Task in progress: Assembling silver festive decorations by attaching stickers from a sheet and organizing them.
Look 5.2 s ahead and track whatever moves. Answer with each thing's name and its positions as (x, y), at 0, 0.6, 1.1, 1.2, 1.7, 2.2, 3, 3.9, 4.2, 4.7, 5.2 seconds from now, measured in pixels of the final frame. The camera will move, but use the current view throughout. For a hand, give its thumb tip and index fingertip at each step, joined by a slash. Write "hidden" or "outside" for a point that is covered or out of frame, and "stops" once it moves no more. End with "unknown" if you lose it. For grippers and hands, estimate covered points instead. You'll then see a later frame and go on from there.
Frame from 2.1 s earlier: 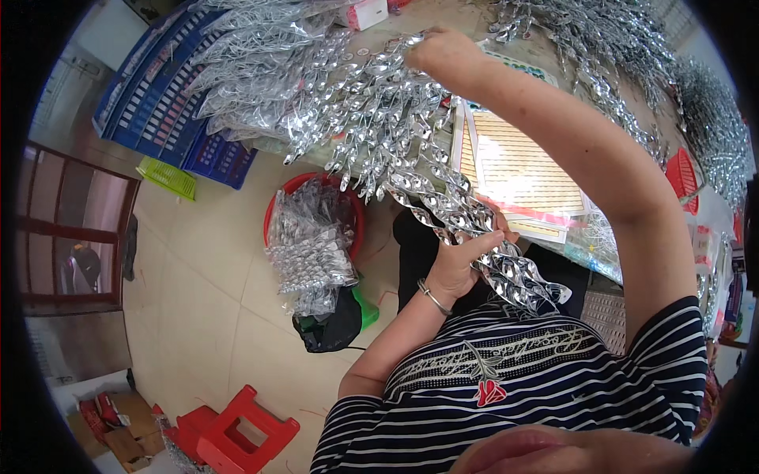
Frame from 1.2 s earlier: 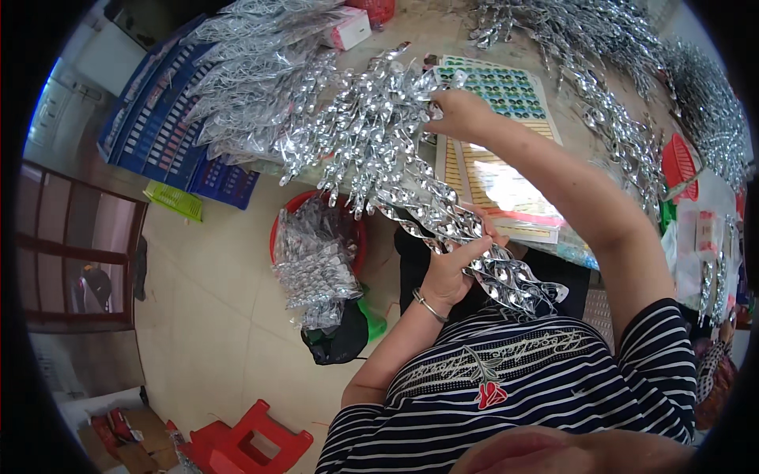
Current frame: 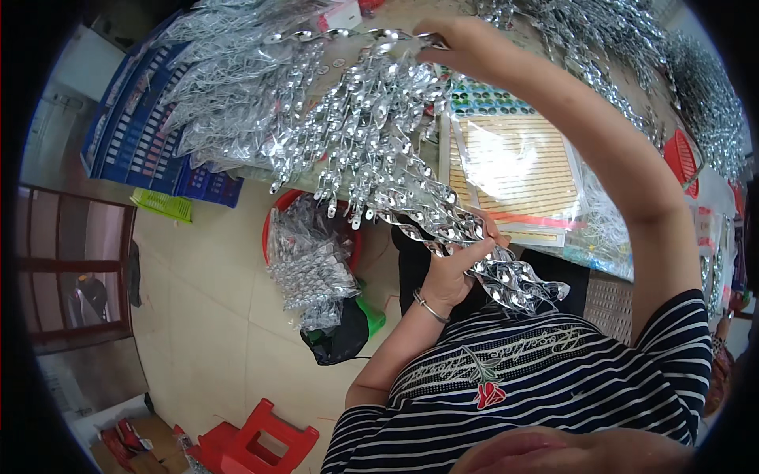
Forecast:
bunch of silver spiral strips: (466, 238) (509, 249) (532, 247) (536, 244) (530, 241) (563, 231) (646, 245) (602, 265) (590, 270) stops
clear plastic bag: (517, 160) (517, 160) (517, 160) (517, 160) (517, 160) (517, 160) (517, 160) (523, 150) (539, 150) stops
single silver spiral strip: (359, 36) (512, 219) hidden hidden hidden hidden hidden hidden hidden hidden hidden
left hand: (489, 245)/(485, 221) (531, 253)/(532, 229) (554, 257)/(552, 243) (555, 255)/(552, 237) (548, 235)/(545, 219) (586, 238)/(582, 223) (548, 217)/(545, 189) (530, 168)/(527, 162) (544, 162)/(550, 153) (551, 181)/(573, 173) (550, 173)/(562, 158)
right hand: (420, 60)/(413, 32) (554, 266)/(547, 226) (528, 310)/(545, 243) (530, 298)/(545, 240) (523, 306)/(538, 241) (546, 285)/(558, 225) (631, 274)/(635, 225) (609, 314)/(607, 275) (595, 311)/(590, 276) (596, 306)/(593, 274) (594, 302)/(595, 270)

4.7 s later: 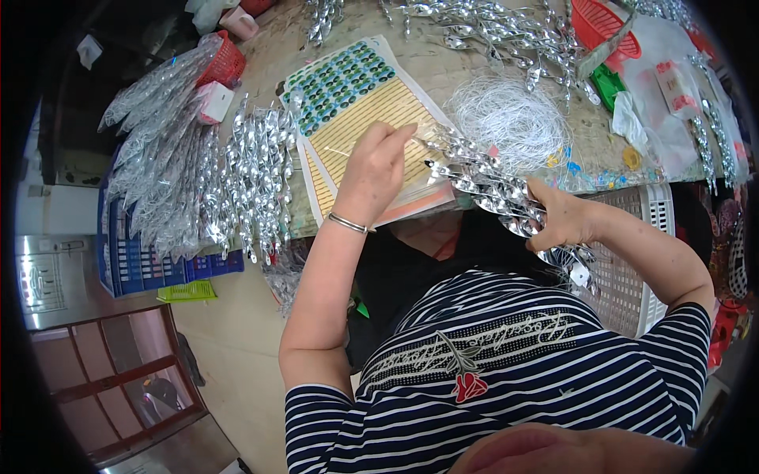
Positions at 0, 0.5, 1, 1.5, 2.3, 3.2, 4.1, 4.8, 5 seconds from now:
bunch of silver spiral strips: (512, 203) (509, 202) (492, 169) (431, 127) (380, 103) (395, 109) (380, 98) stops
clear plastic bag: (379, 124) (380, 122) (382, 105) (387, 98) (352, 119) (375, 117) (370, 110) (378, 111) (376, 112)
left hand: (396, 148)/(413, 127) (395, 140)/(398, 119) (404, 123)/(417, 107) (433, 139)/(450, 122) (375, 138)/(376, 123) (361, 180)/(359, 170) (374, 171)/(372, 156) (373, 171)/(370, 156) (374, 178)/(368, 163)
right hand: (533, 246)/(525, 209) (527, 243)/(524, 204) (497, 205)/(488, 161) (420, 159)/(419, 130) (350, 105)/(378, 62) (434, 155)/(414, 123) (365, 133)/(374, 103) (382, 165)/(367, 138) (382, 163)/(369, 142)

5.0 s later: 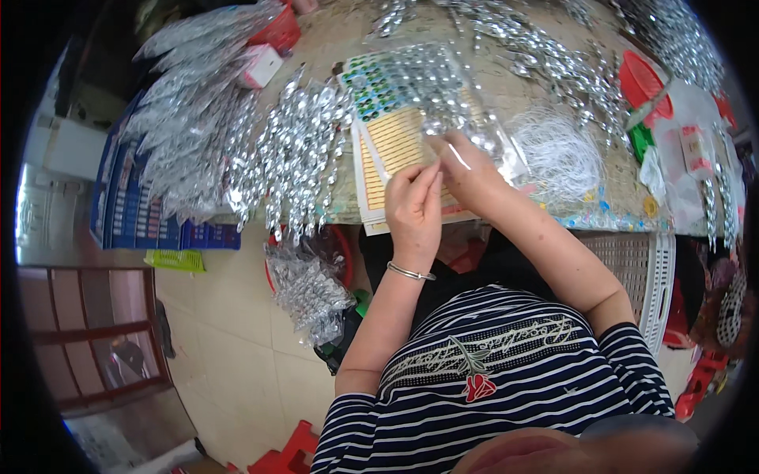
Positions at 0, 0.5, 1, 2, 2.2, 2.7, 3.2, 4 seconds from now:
bunch of silver spiral strips: (304, 152) (304, 152) (308, 161) (314, 159) (316, 151) (253, 116) (321, 151) (461, 233)
left hand: (437, 179)/(436, 163) (414, 213)/(406, 198) (393, 244)/(390, 236) (296, 228)/(279, 218) (298, 222)/(284, 210) (287, 222)/(282, 212) (279, 231)/(277, 221) (436, 205)/(426, 175)
right hand: (441, 166)/(433, 143) (389, 187)/(363, 164) (334, 160)/(302, 160) (329, 161)/(316, 166) (329, 155)/(317, 160) (261, 99)/(249, 104) unknown

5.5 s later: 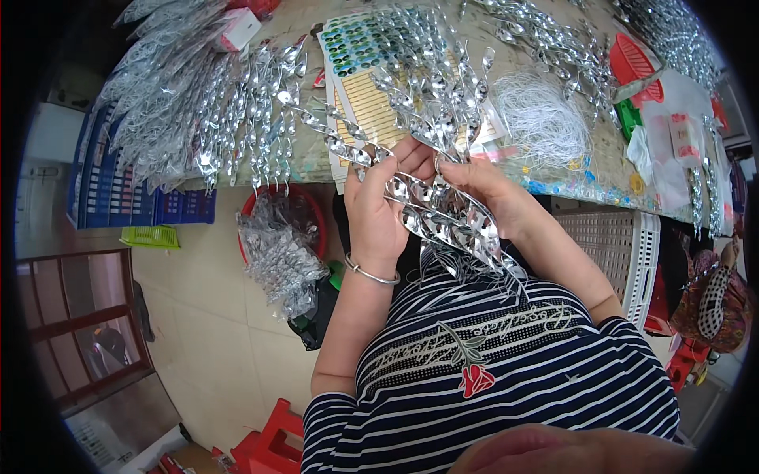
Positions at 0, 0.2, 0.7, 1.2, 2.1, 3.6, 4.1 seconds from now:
bunch of silver spiral strips: (441, 178) (440, 179) (442, 175) (429, 179) (297, 231) (293, 234) (334, 194)
few silver spiral strips: hidden hidden hidden hidden outside outside (399, 115)
left hand: (386, 159)/(396, 135) (387, 158)/(402, 137) (390, 158)/(392, 132) (416, 154)/(401, 127) (285, 207)/(272, 189) (278, 212)/(263, 195) (343, 166)/(333, 145)
right hand: (443, 165)/(422, 174) (448, 159)/(423, 169) (441, 171)/(423, 167) (423, 174)/(415, 180) (314, 141)/(296, 127) outside (382, 107)/(380, 108)

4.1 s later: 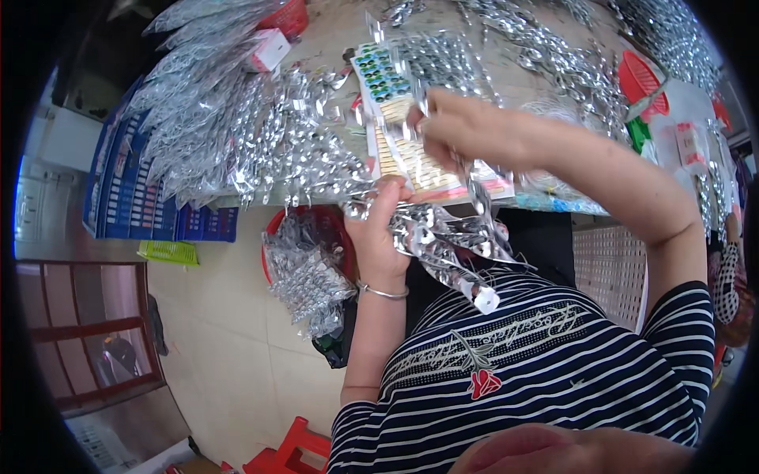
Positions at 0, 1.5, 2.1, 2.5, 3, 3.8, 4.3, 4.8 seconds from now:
bunch of silver spiral strips: (448, 78) (448, 78) (448, 78) (448, 78) (448, 78) (448, 78) (448, 78) (477, 81)
bunch of silver spiral strips: (383, 213) (452, 205) (481, 204) (451, 221) (485, 195) (573, 246) (572, 243) (559, 231)
clear plastic bag: (448, 92) (448, 92) (448, 92) (448, 92) (448, 92) (457, 106) (458, 103) (471, 96)
left hand: (393, 187)/(380, 167) (461, 184)/(459, 168) (476, 199)/(456, 151) (450, 213)/(437, 174) (458, 192)/(451, 155) (446, 158)/(459, 129) (457, 156)/(471, 121) (488, 112)/(491, 100)
right hand: (436, 134)/(428, 134) (458, 248)/(439, 211) (479, 247)/(451, 210) (455, 262)/(451, 200) (487, 238)/(473, 194) (575, 285)/(569, 263) (575, 283)/(569, 265) (564, 272)/(551, 246)

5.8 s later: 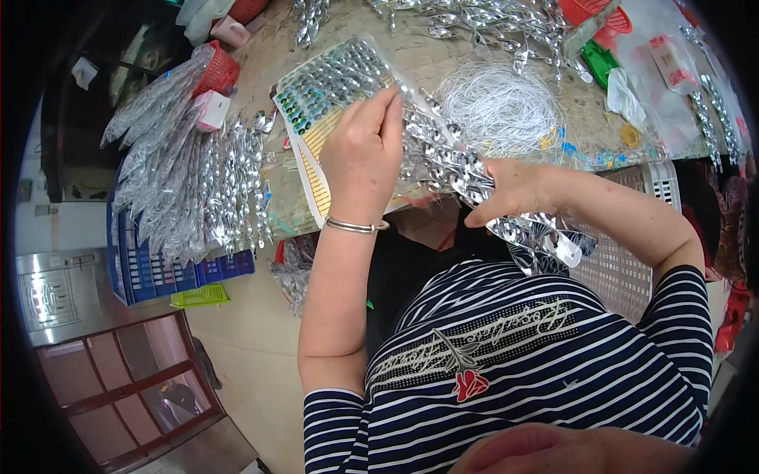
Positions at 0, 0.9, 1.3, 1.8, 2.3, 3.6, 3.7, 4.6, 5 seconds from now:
bunch of silver spiral strips: (356, 81) (352, 73) (355, 79) (340, 82) (340, 85) hidden hidden hidden hidden
bunch of silver spiral strips: (480, 186) (478, 181) (455, 171) (436, 176) (425, 163) (396, 124) (395, 125) (386, 132) (382, 122)
clear plastic bag: (368, 95) (370, 85) (373, 91) (360, 97) (355, 103) (363, 107) (361, 108) (376, 122) (374, 110)
left hand: (397, 103)/(395, 96) (407, 89)/(404, 81) (427, 109)/(430, 97) (379, 118)/(378, 101) (360, 148)/(357, 137) (361, 150)/(359, 141) (362, 150)/(360, 141) (387, 183)/(356, 161) (371, 181)/(351, 165)
right hand: (473, 226)/(463, 194) (464, 218)/(459, 140) (432, 194)/(433, 181) (400, 162)/(402, 157) (392, 141)/(399, 157) (350, 124)/(369, 99) (349, 120)/(368, 96) (415, 195)/(403, 144) (415, 182)/(385, 151)

